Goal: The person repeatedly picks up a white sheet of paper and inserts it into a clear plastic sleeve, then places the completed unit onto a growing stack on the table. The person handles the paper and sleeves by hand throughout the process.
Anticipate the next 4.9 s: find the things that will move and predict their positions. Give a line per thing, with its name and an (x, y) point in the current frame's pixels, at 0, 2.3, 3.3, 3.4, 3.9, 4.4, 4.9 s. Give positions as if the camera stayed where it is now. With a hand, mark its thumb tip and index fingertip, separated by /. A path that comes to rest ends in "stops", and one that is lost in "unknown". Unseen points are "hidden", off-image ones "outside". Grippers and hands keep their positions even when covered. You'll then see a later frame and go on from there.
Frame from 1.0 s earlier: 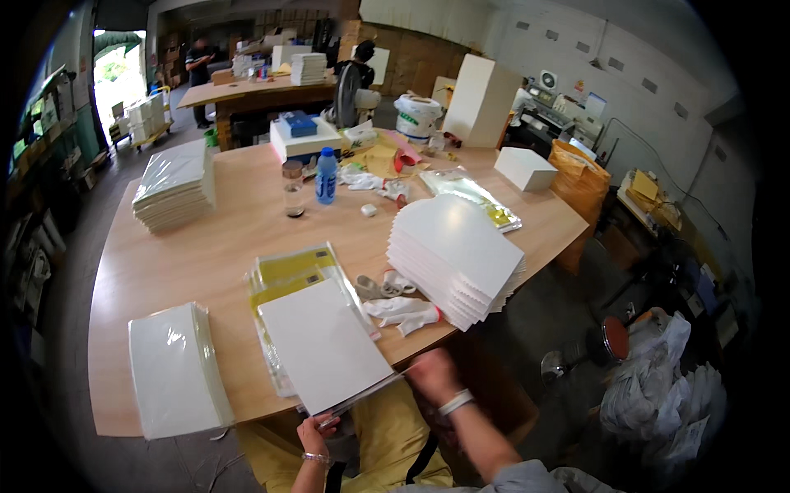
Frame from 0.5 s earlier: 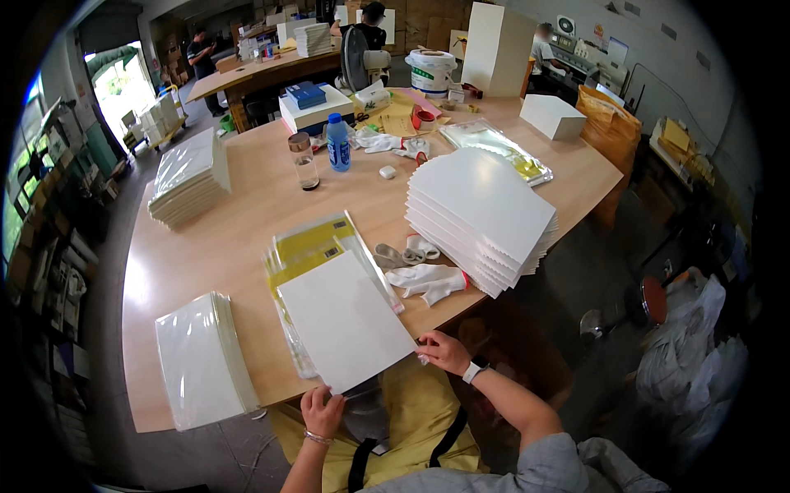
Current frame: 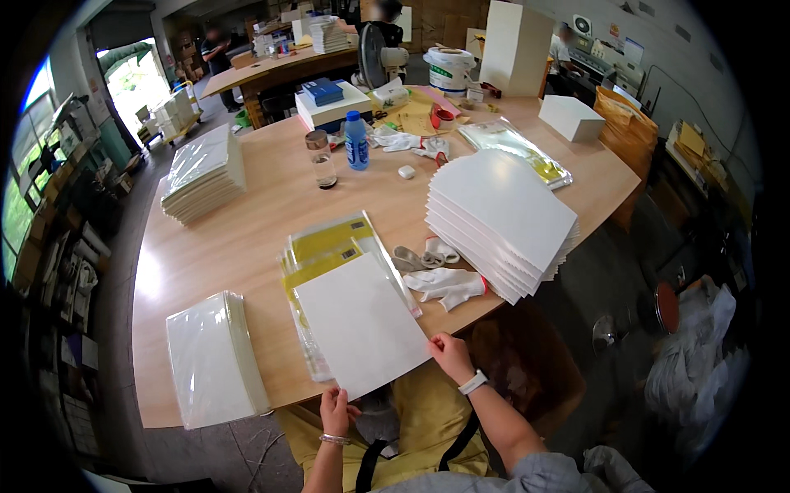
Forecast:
white paper sheet: (362, 324) (206, 364) stops
clear plastic sleeve with yellow header: (357, 316) (206, 364) stops
white paper sheet: (513, 201) (476, 321) (422, 371) (421, 372) (407, 373) (362, 317) (357, 325)
clear plastic sleeve with yellow header: hidden (345, 301) (346, 294) (349, 297) (389, 334) (360, 310) (353, 316)
left hand: (345, 391)/(344, 390) (349, 351)/(346, 346) (347, 360)/(339, 351) (349, 355)/(340, 348) (412, 385)/(413, 379) (365, 394)/(375, 389) (340, 400)/(355, 399)
right hand: (430, 343)/(434, 345) (556, 331)/(548, 322) (484, 407)/(482, 399) (480, 410)/(480, 406) (459, 414)/(454, 407) (404, 382)/(398, 382) (440, 356)/(446, 357)

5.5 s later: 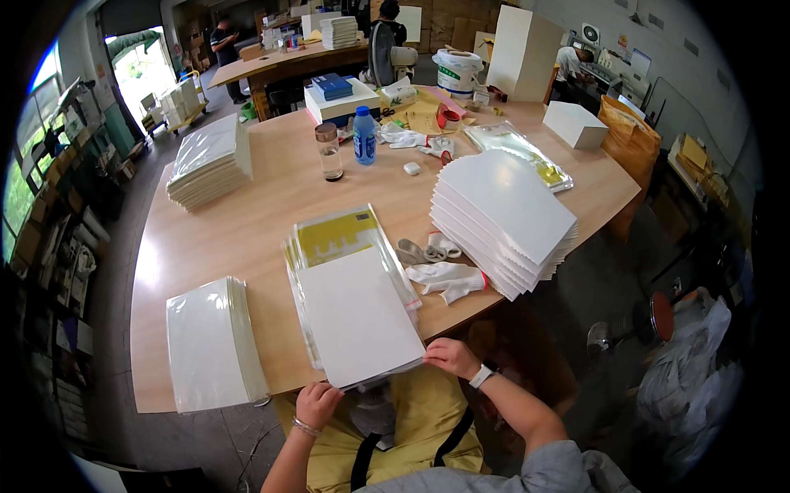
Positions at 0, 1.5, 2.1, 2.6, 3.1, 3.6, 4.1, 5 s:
white paper sheet: (360, 317) (207, 348) stops
clear plastic sleeve with yellow header: (357, 306) (207, 348) stops
white paper sheet: (512, 200) (512, 200) (512, 200) (512, 200) (514, 191) (474, 274) (460, 356) (424, 364)
clear plastic sleeve with yellow header: hidden (407, 364) (373, 322) (352, 277) (349, 284) (348, 290) (344, 294) (352, 287)
left hand: (341, 392)/(335, 389) (317, 384)/(310, 369) (352, 305)/(353, 304) (308, 262)/(302, 247) (371, 318)/(360, 298) (358, 336)/(351, 316) (337, 350)/(339, 343) (336, 355)/(328, 342)
right hand: (429, 360)/(426, 355) (395, 324)/(394, 313) (551, 277)/(553, 270) (577, 255)/(564, 250) (563, 222)/(558, 219) (533, 304)/(527, 294) (534, 371)/(525, 360) (484, 406)/(480, 394)

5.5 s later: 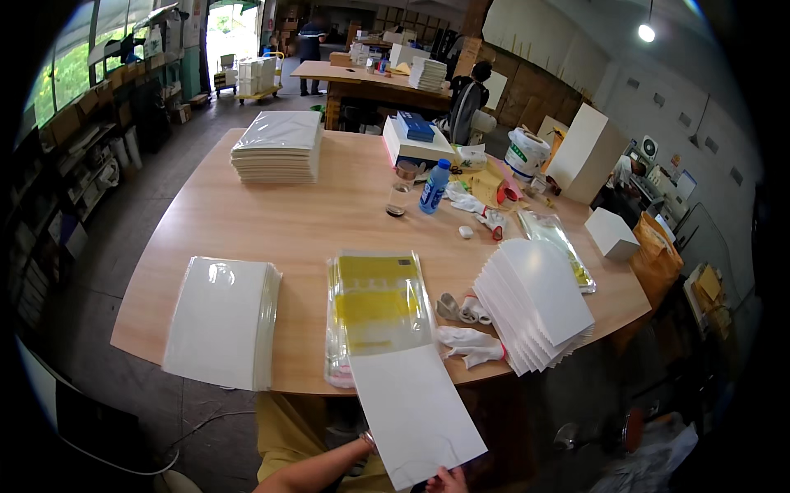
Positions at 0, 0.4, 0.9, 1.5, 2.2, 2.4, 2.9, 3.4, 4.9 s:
white paper sheet: (415, 412) (390, 340) (387, 342) (386, 346) (383, 346) (373, 348) (213, 317) (220, 317) (220, 317)
clear plastic sleeve with yellow header: (393, 360) (389, 329) (386, 335) (385, 335) (383, 335) (373, 337) (213, 317) (220, 317) (220, 317)
white paper sheet: (549, 288) (549, 288) (549, 288) (549, 288) (549, 288) (549, 288) (549, 288) (549, 288) (430, 403)
left hand: (401, 421)/(400, 413) (392, 417)/(392, 415) (345, 411)/(357, 414) (335, 410)/(335, 406) (334, 395)/(331, 394) (325, 395)/(319, 385) (164, 356)/(163, 338) (192, 351)/(189, 334) (354, 344)/(355, 343)
right hand: (437, 467)/(440, 456) (405, 397)/(398, 391) (357, 418)/(361, 412) (470, 434)/(475, 424) (434, 388)/(434, 389) (419, 394)/(415, 396) (247, 371)/(254, 375) (566, 359)/(567, 355) (467, 446)/(464, 439)

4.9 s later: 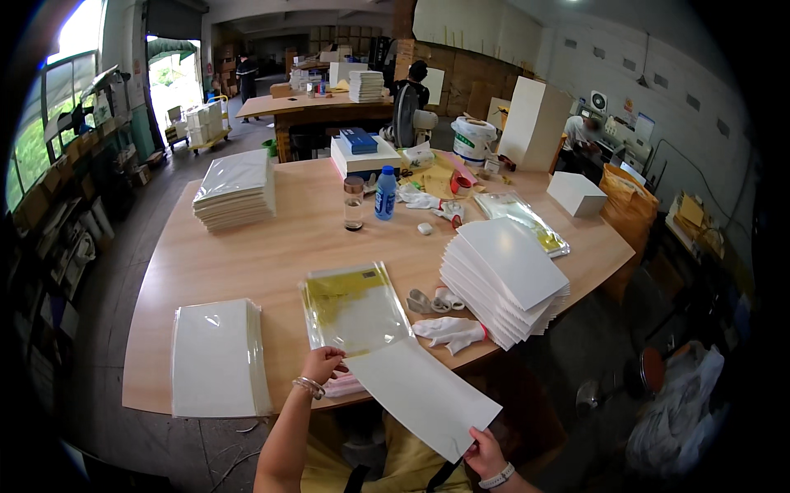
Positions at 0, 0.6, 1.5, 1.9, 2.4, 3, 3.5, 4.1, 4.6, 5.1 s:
white paper sheet: (425, 396) (411, 396) (374, 348) (374, 352) (369, 353) (361, 359) (328, 367) (214, 354) stops
clear plastic sleeve with yellow header: (359, 317) (382, 358) (372, 341) (371, 341) (367, 342) (359, 346) (328, 362) (214, 354) stops
left hand: (340, 356)/(341, 356) (404, 413)/(402, 401) (355, 421)/(364, 421) (344, 421)/(350, 419) (344, 414)/(337, 414) (335, 407)/(330, 401) (303, 420)/(267, 394) (179, 403)/(173, 389) (323, 353)/(325, 338) (345, 357)/(343, 356)
right hand: (472, 429)/(468, 423) (448, 436)/(445, 431) (360, 425)/(363, 420) (521, 407)/(523, 403) (428, 386)/(432, 386) (420, 395)/(418, 398) (385, 410)/(385, 403) (255, 406)/(250, 398) (551, 316)/(549, 314) (554, 277)/(550, 281)

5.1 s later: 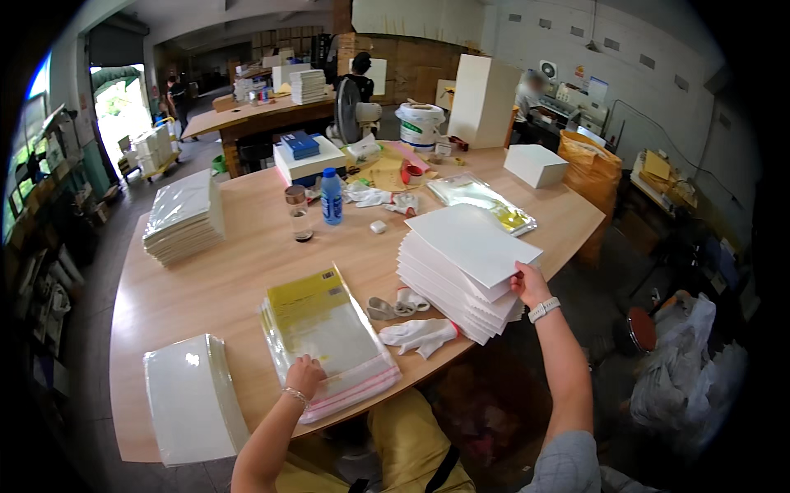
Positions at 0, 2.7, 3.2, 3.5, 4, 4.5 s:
white paper sheet: (476, 243) (344, 370) (346, 372) (341, 375) (341, 375) (244, 385)
clear plastic sleeve with yellow header: (328, 338) (337, 362) (339, 361) (335, 365) (336, 365) (244, 385)
left hand: (315, 378)/(313, 377) (351, 446)/(360, 441) (334, 450)/(347, 448) (332, 451)/(328, 444) (316, 436)/(321, 439) (222, 459)/(217, 454)
right hand: (518, 260)/(514, 264) (370, 440)/(370, 437) (506, 387)/(510, 385) (422, 412)/(416, 399) (406, 391)/(410, 391) (318, 427)/(319, 427)

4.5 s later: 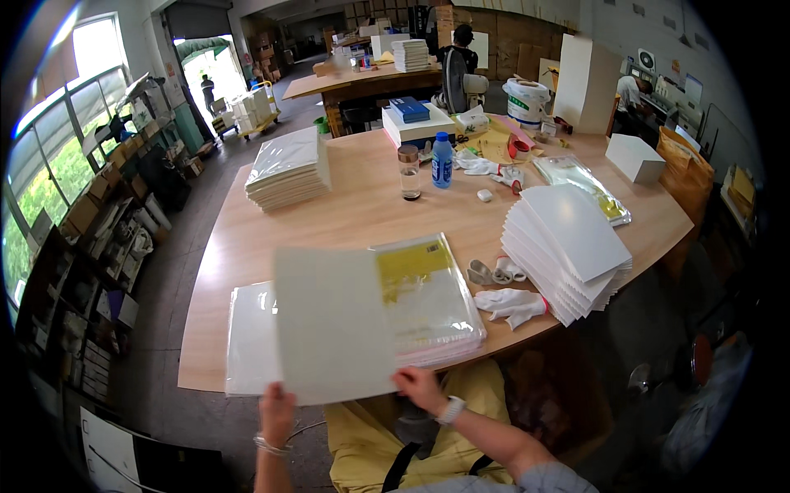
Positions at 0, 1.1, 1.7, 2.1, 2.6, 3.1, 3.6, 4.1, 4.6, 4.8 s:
white paper sheet: (333, 325) (267, 338) stops
clear plastic sleeve with yellow header: (333, 325) (267, 338) stops
white paper sheet: (579, 230) (576, 229) (587, 225) (476, 393) (478, 375) (472, 381) (437, 327) stops
clear plastic sleeve with yellow header: (425, 296) (425, 296) (421, 297) (417, 296) (414, 293) (432, 321) stops
left hand: (289, 393)/(285, 388) (419, 328)/(421, 318) (406, 327)/(403, 326) (402, 333)/(398, 330) (395, 343)/(401, 342) (465, 390)/(465, 381) (441, 399)/(444, 393) (406, 399)/(421, 398) (398, 404)/(396, 398) (403, 406)/(402, 403)
right hand: (395, 377)/(394, 378) (616, 275)/(609, 275) (615, 252)/(611, 253) (540, 396)/(532, 388) (527, 408)/(524, 402) (515, 424)/(514, 422) (471, 385)/(460, 385) (436, 405)/(440, 401) (517, 386)/(522, 368) (493, 377)/(494, 372)

